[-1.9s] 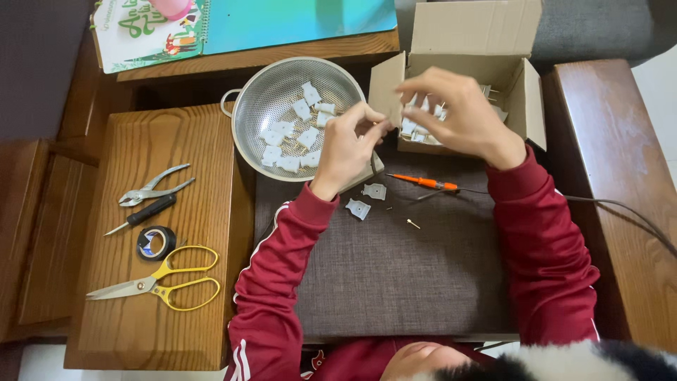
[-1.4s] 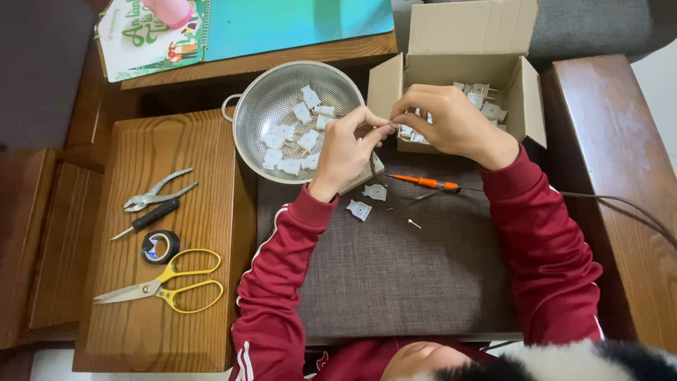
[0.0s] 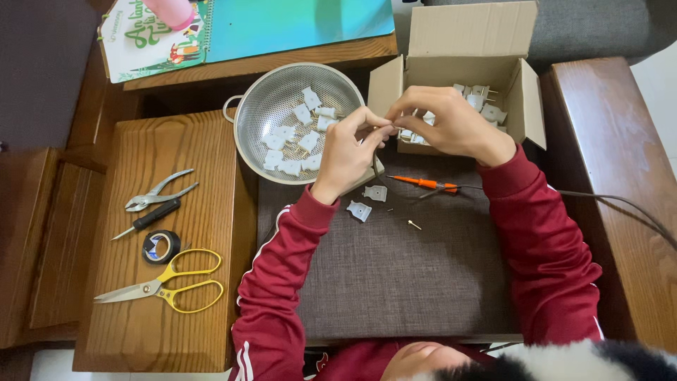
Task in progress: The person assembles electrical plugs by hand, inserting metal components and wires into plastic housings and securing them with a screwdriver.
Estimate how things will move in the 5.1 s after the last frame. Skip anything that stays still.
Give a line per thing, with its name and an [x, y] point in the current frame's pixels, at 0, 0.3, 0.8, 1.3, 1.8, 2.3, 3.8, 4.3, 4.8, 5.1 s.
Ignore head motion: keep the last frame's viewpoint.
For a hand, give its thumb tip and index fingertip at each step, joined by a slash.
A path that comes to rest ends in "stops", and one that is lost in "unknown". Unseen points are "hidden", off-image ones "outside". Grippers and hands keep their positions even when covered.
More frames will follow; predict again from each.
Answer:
dark electrical cable: [471, 187] [471, 187] [471, 187] [466, 190] [421, 177] [421, 182] [516, 171] stops
left hand: [390, 128]/[390, 122] [392, 126]/[391, 122] [390, 126]/[389, 120] [381, 116]/[378, 113] [370, 106]/[367, 100] [370, 106]/[370, 100] [358, 102]/[350, 82] [360, 104]/[358, 83] [364, 105]/[362, 85] [367, 106]/[363, 85]
right hand: [394, 121]/[389, 120] [396, 120]/[394, 121] [397, 111]/[391, 113] [401, 86]/[396, 99] [368, 124]/[379, 103] [374, 120]/[378, 100] [383, 102]/[386, 97] [382, 111]/[381, 105] stops

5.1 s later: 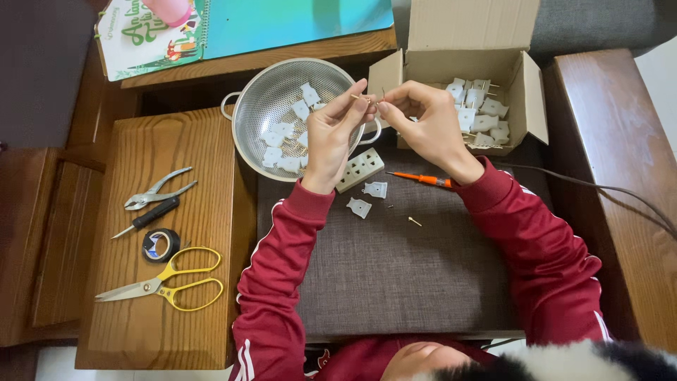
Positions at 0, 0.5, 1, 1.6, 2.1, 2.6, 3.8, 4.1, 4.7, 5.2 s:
left hand: [365, 102]/[362, 80] [369, 103]/[365, 85] [368, 104]/[369, 90] [377, 108]/[375, 94] [371, 105]/[365, 89] [370, 102]/[367, 89] [371, 103]/[373, 93] [371, 103]/[374, 95] [368, 105]/[374, 99] [362, 101]/[368, 94]
right hand: [382, 106]/[379, 99] [380, 107]/[380, 103] [381, 107]/[380, 102] [381, 104]/[382, 101] [385, 101]/[380, 98] [382, 106]/[378, 100] [382, 105]/[388, 97] [379, 106]/[387, 100] [374, 111]/[390, 102] [411, 187]/[415, 176]

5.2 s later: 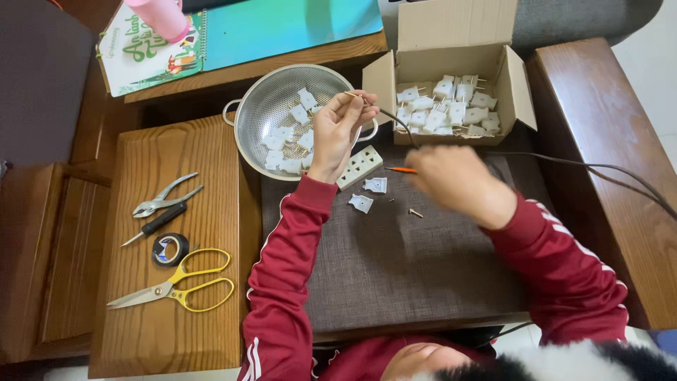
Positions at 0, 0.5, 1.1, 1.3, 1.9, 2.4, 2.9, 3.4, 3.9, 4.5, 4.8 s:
orange screwdriver: [408, 170] [411, 176] [426, 49] [419, 72] [420, 77] [419, 76] [423, 73] [427, 73] [425, 72] stops
dark electrical cable: [502, 153] [493, 154] [450, 155] stops
brass plug pin: [354, 95] [352, 94] [353, 95] [356, 96] [358, 98] [362, 99] [364, 100] [367, 102] [365, 101] stops
left hand: [359, 99]/[365, 92] [358, 97]/[363, 90] [362, 101]/[367, 95] [364, 102]/[368, 95] [365, 103]/[370, 98] [369, 105]/[374, 100] [370, 106]/[376, 102] [374, 110]/[379, 104] [372, 108]/[375, 103] [371, 107]/[376, 104] [368, 105]/[371, 100]
right hand: [411, 179]/[414, 168] [431, 173]/[430, 176] [433, 51]/[444, 44] [432, 68]/[431, 72] [422, 78]/[430, 82] [426, 87]/[431, 77] [435, 66]/[437, 56] [427, 63]/[447, 67] [427, 69]/[441, 58] [415, 77]/[444, 75] [416, 82]/[436, 71]

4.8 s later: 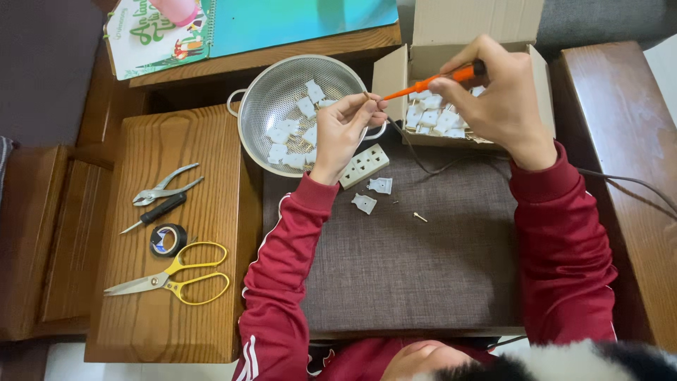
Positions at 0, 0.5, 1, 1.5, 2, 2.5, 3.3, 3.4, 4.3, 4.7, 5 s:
orange screwdriver: [432, 83] [435, 83] [435, 84] [430, 85] [432, 92] [431, 91] [416, 99] [416, 99] [418, 91] [414, 99] [414, 97]
brass plug pin: [369, 96] [370, 97] [370, 96] [366, 95] [368, 97] [365, 94] hidden hidden [379, 96] stops
left hand: [376, 103]/[380, 97] [377, 105]/[383, 100] [377, 103]/[382, 99] [373, 102]/[378, 97] [375, 105]/[379, 100] [372, 103]/[374, 98] [389, 110]/[390, 92] [391, 109]/[389, 79] [396, 115]/[395, 108] stops
right hand: [428, 82]/[450, 71] [435, 69]/[456, 73] [440, 71]/[458, 79] [423, 84]/[447, 76] [425, 97]/[435, 87] [420, 94]/[427, 92] [386, 111]/[391, 101] [394, 113]/[395, 100] [403, 95]/[412, 104] [395, 106]/[397, 102] [399, 102]/[405, 105]

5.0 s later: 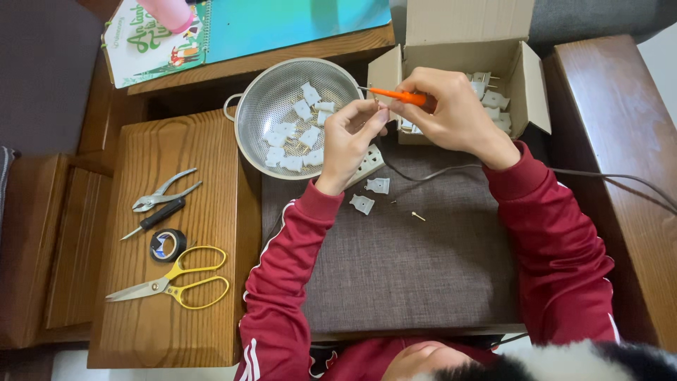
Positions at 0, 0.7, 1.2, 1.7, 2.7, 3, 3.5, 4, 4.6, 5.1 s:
orange screwdriver: [405, 96] [409, 100] [419, 86] [409, 149] [425, 150] [425, 150] [425, 150] [425, 150] [414, 152] [409, 154]
dark electrical cable: [455, 167] [457, 170] [461, 157] [527, 164] [467, 165] [510, 166] [510, 162] [525, 163] [510, 165] [524, 168]
brass plug pin: [377, 99] hidden hidden [349, 86] [360, 101] [355, 107] [342, 112] [341, 108] [346, 107] [341, 104]
brass plug pin: [418, 216] [418, 216] [418, 216] [418, 216] hidden hidden hidden [365, 95] [361, 109] [363, 96]
left hand: [386, 113]/[385, 111] [385, 112]/[384, 109] [371, 104]/[371, 99] [370, 103]/[366, 95] [382, 112]/[378, 106] [380, 113]/[380, 107] [371, 102]/[376, 91] [367, 102]/[371, 96] [378, 107]/[375, 99] [370, 103]/[372, 95]
right hand: [392, 102]/[399, 105] [390, 103]/[397, 106] [409, 96]/[429, 106] [420, 167]/[430, 154] [394, 206]/[397, 214] [388, 195]/[386, 196] [381, 100]/[385, 93] [385, 98]/[391, 114] [420, 150]/[419, 154] [425, 149]/[428, 152]

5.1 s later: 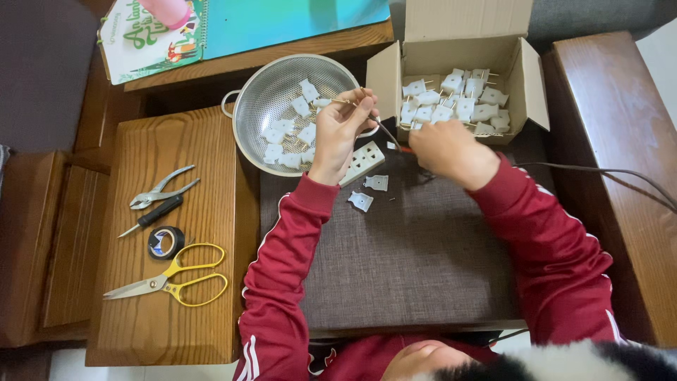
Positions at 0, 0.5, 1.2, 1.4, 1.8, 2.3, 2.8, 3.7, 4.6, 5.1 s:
orange screwdriver: [408, 150] [433, 75] [419, 95] [420, 95] [419, 98] [417, 89] [408, 92] [410, 84] [409, 85] [415, 82]
dark electrical cable: [524, 164] [466, 158] [466, 161] [467, 161] [465, 159] [456, 156] [455, 157] [459, 158] stops
brass plug pin: [340, 101] [332, 102] [335, 103] [335, 103] [337, 106] [323, 103] [326, 102] stops
brass plug pin: [362, 92] [352, 90] [357, 93] [357, 93] [363, 97] [348, 88] [349, 88] [348, 87] [348, 86] [354, 88]
left hand: [370, 99]/[371, 92] [363, 101]/[367, 91] [364, 103]/[369, 93] [365, 103]/[369, 92] [370, 105]/[373, 97] [353, 98]/[356, 89] [354, 97]/[357, 89] [353, 96]/[356, 88] [354, 95]/[357, 87] [361, 99]/[362, 88]
right hand: [424, 146]/[428, 149] [427, 79]/[419, 65] [415, 94]/[408, 88] [415, 93]/[408, 87] [413, 109]/[409, 94] [401, 92]/[412, 84] [405, 90]/[415, 85] [414, 89]/[421, 70] [412, 87]/[425, 73] [425, 74]/[430, 70]

